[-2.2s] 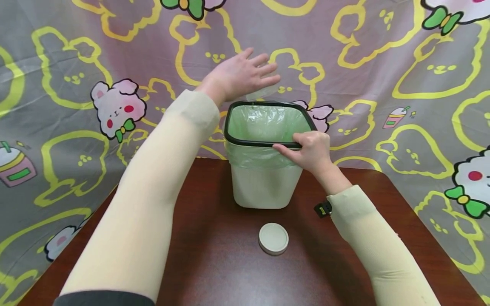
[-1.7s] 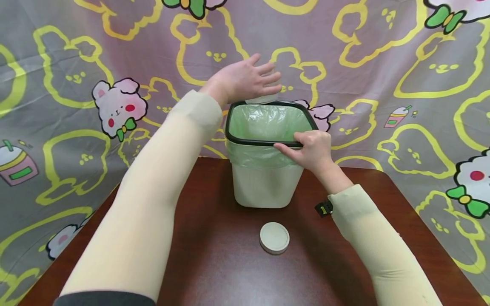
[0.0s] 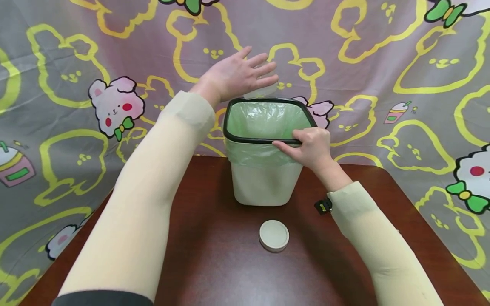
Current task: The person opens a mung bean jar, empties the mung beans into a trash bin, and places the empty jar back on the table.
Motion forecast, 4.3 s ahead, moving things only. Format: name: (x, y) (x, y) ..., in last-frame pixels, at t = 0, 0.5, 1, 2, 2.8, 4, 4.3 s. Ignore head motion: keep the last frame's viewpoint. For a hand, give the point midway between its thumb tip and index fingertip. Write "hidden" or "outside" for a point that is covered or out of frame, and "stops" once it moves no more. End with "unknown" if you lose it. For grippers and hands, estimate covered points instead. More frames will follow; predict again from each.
clear plastic jar: (257, 84) (253, 79) (235, 65) (192, 93) (180, 156) (182, 180) (181, 183)
left hand: (259, 79) (257, 79) (234, 58) (193, 94) (180, 154) (182, 180) (181, 183)

